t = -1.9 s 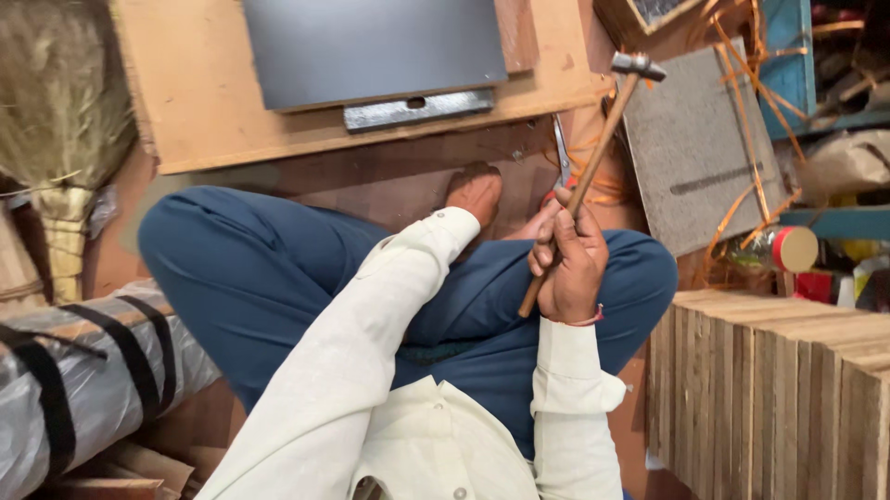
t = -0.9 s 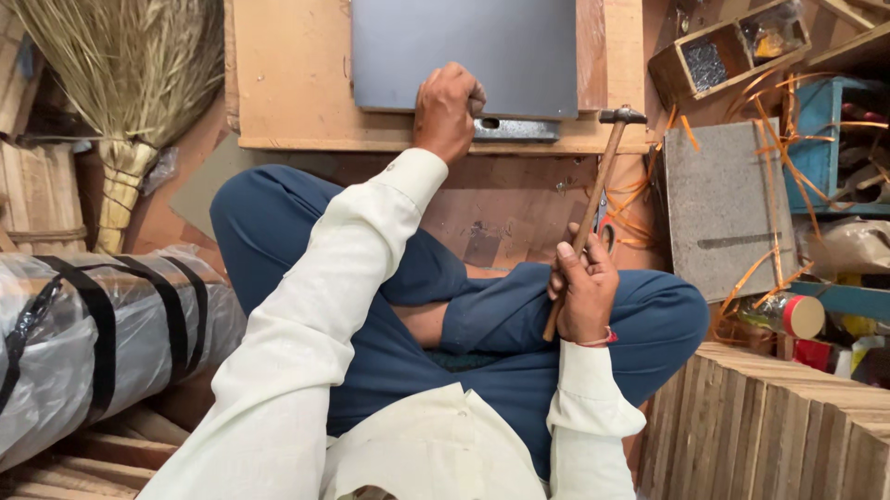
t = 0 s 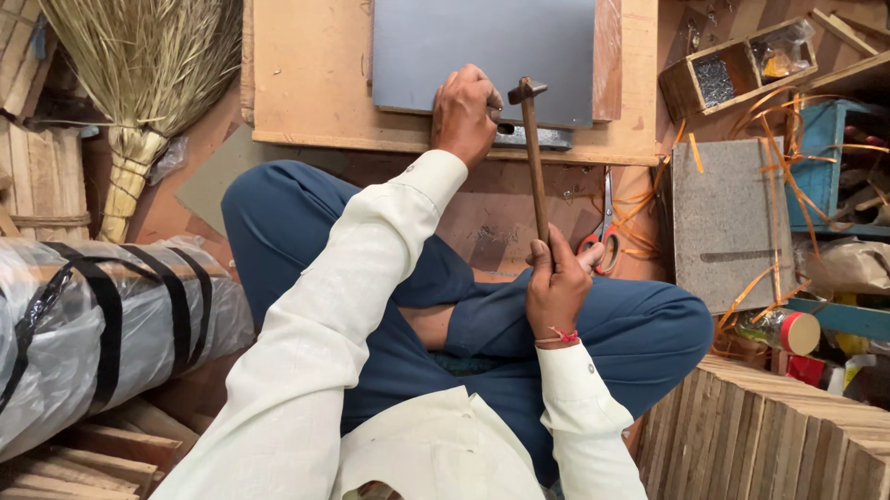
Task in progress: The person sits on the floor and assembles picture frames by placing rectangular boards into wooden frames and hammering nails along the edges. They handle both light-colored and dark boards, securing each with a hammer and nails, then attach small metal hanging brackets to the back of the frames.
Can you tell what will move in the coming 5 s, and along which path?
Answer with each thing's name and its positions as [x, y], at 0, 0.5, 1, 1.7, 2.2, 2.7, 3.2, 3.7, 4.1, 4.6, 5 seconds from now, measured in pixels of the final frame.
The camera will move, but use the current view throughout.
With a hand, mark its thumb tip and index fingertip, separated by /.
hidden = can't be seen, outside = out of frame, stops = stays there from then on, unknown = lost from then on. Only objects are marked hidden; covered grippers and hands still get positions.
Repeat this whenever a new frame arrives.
wooden-handled hammer: [535, 169] [535, 176] [534, 175] [551, 179] [551, 177] [608, 164] [567, 179] [566, 182] [563, 181] [552, 177] [548, 175]
dark gray rectangular board: [483, 51] [481, 48] [488, 48] [506, 52] [512, 55] [507, 66] [510, 57] [534, 109] stops
left hand: [487, 108]/[494, 110] [490, 104]/[495, 107] [403, 103]/[396, 71] [490, 120]/[498, 124] [505, 118]/[504, 126] [505, 120]/[506, 126] [503, 118]/[506, 125] [477, 205]/[484, 197] [479, 213]/[485, 213] [487, 198]/[498, 194] [458, 195]/[462, 193]
right hand: [538, 243]/[545, 226] [538, 236]/[540, 224] [538, 236]/[537, 231] [547, 242]/[545, 238] [558, 245]/[569, 228] [575, 246]/[589, 231] [563, 243]/[563, 241] [560, 241]/[552, 250] [557, 241]/[547, 249] [550, 237]/[549, 235] [550, 237]/[543, 231]

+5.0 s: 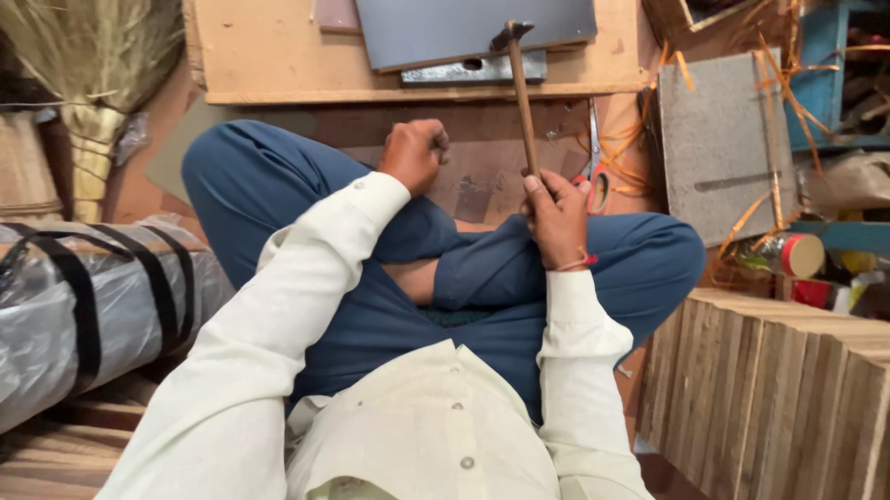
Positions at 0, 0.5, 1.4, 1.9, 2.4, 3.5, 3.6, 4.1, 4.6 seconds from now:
wooden-handled hammer: [524, 114] [539, 129] [524, 113] [522, 113] [460, 122] [478, 120] [476, 114] [539, 88] [486, 114]
dark gray rectangular board: [476, 25] [476, 25] [476, 25] outside outside outside outside outside outside
left hand: [435, 147]/[438, 144] [505, 177]/[510, 176] [398, 70]/[418, 58] [399, 54]/[403, 52] [405, 62]/[408, 56] [413, 41]/[393, 48] [418, 44]/[395, 50] [422, 47]/[399, 48] [425, 49]/[400, 50]
right hand: [532, 180]/[525, 175] [543, 174]/[526, 172] [526, 173]/[521, 178] [523, 175]/[523, 173] [488, 189]/[491, 172] [497, 182]/[497, 173] [501, 184]/[499, 176] [529, 181]/[538, 159] [513, 186]/[519, 170]

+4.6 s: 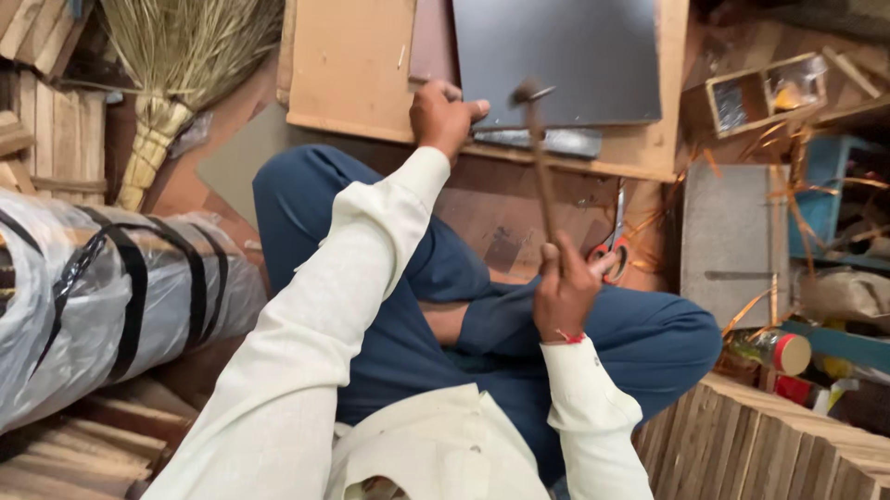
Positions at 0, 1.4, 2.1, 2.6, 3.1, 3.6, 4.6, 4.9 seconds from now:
wooden-handled hammer: [542, 181] [494, 279] stops
dark gray rectangular board: [556, 56] [598, 133] [645, 58] [520, 48] [514, 42] [502, 55] [474, 102] [461, 106]
left hand: [484, 107]/[460, 102] [449, 75]/[460, 75] [486, 119]/[500, 118] [418, 86]/[415, 71] [404, 79]/[400, 74] [393, 78]/[385, 69] [519, 230]/[526, 228] [531, 252]/[534, 250]
right hand: [551, 248]/[557, 234] [781, 240]/[757, 208] [622, 189]/[619, 177] [534, 153]/[539, 142] [601, 131]/[602, 139] [586, 131]/[593, 141] [582, 134]/[587, 141] [574, 135]/[582, 152]

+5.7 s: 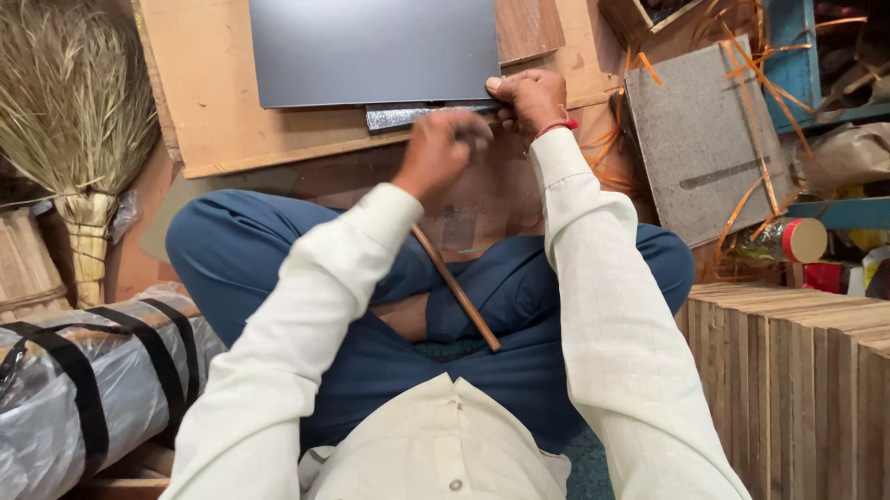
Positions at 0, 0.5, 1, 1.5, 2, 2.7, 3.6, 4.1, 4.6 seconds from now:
wooden-handled hammer: [439, 264] [439, 264] [466, 247] [513, 161] [507, 163] [497, 161] [604, 181] [646, 211] [596, 194]
dark gray rectangular board: [375, 44] [369, 34] [369, 39] [365, 34] [364, 34] [368, 33] [378, 76] [416, 79] [416, 79]
left hand: [463, 140]/[484, 134] [463, 84]/[471, 84] [465, 82]/[472, 82] [468, 86]/[475, 89] [471, 84]/[476, 85] [464, 68]/[464, 66] [470, 92]/[486, 80] [505, 192]/[511, 189] [485, 218]/[486, 216]
right hand: [491, 81]/[501, 86] [503, 111]/[512, 114] [460, 264]/[460, 257] [515, 231]/[528, 211] [519, 228]/[529, 204] [518, 226]/[533, 200] [573, 242]/[565, 223] [606, 275]/[593, 251] [560, 266]/[559, 242]

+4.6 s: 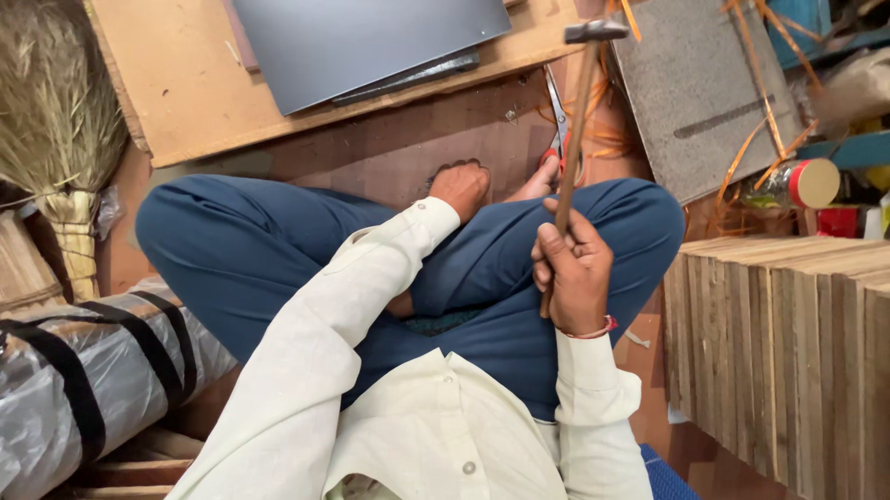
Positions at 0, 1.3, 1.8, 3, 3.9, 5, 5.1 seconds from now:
wooden-handled hammer: [573, 146] [518, 149] [509, 141] [486, 111] [437, 127] [574, 130] [579, 132]
dark gray rectangular board: [369, 39] [369, 39] [361, 18] [352, 13] [331, 9] [389, 45] [378, 20]
left hand: [476, 188]/[477, 185] [372, 46]/[389, 43] [388, 51]/[399, 51] [393, 48]/[398, 54] [362, 48]/[368, 50] [342, 60]/[311, 42] [404, 110]/[405, 91]
right hand: [546, 228]/[544, 204] [504, 224]/[507, 200] [500, 220]/[501, 201] [496, 199]/[502, 176] [476, 195]/[481, 173] [553, 212]/[547, 189] [553, 213]/[548, 189]

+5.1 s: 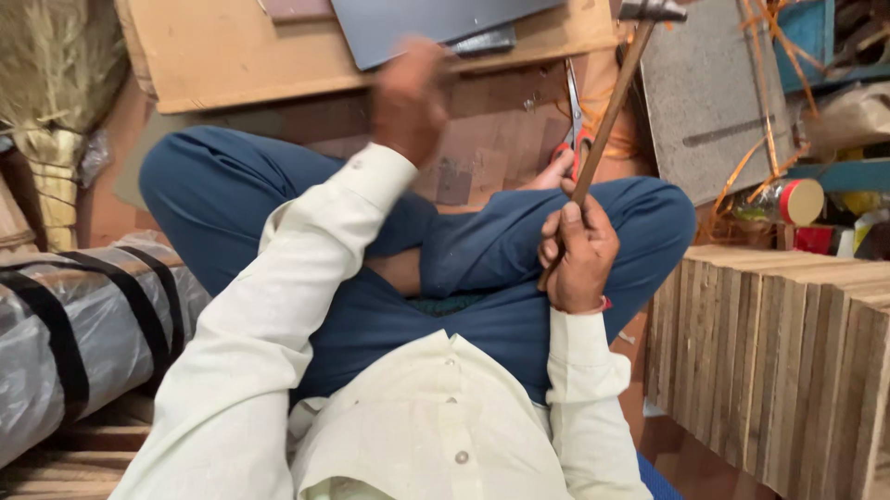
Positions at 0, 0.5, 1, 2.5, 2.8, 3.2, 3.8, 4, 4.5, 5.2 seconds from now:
wooden-handled hammer: [605, 128] [591, 124] [577, 121] [465, 113] stops
left hand: [426, 86]/[432, 65] [490, 164]/[493, 160] [459, 130]/[475, 124] [385, 19]/[389, 15] [377, 18]/[378, 7] [384, 35]/[390, 36] [383, 25]/[388, 17] [380, 34]/[393, 26] [387, 40]/[394, 40] [389, 44]/[399, 40]
right hand: [570, 205]/[565, 181] [557, 206]/[554, 183] [546, 200]/[546, 176] [482, 185]/[488, 164] [485, 183]/[490, 161] [482, 184]/[488, 163] [483, 183]/[490, 163] [482, 183]/[489, 162] [482, 184]/[489, 163] [489, 183]/[493, 147]

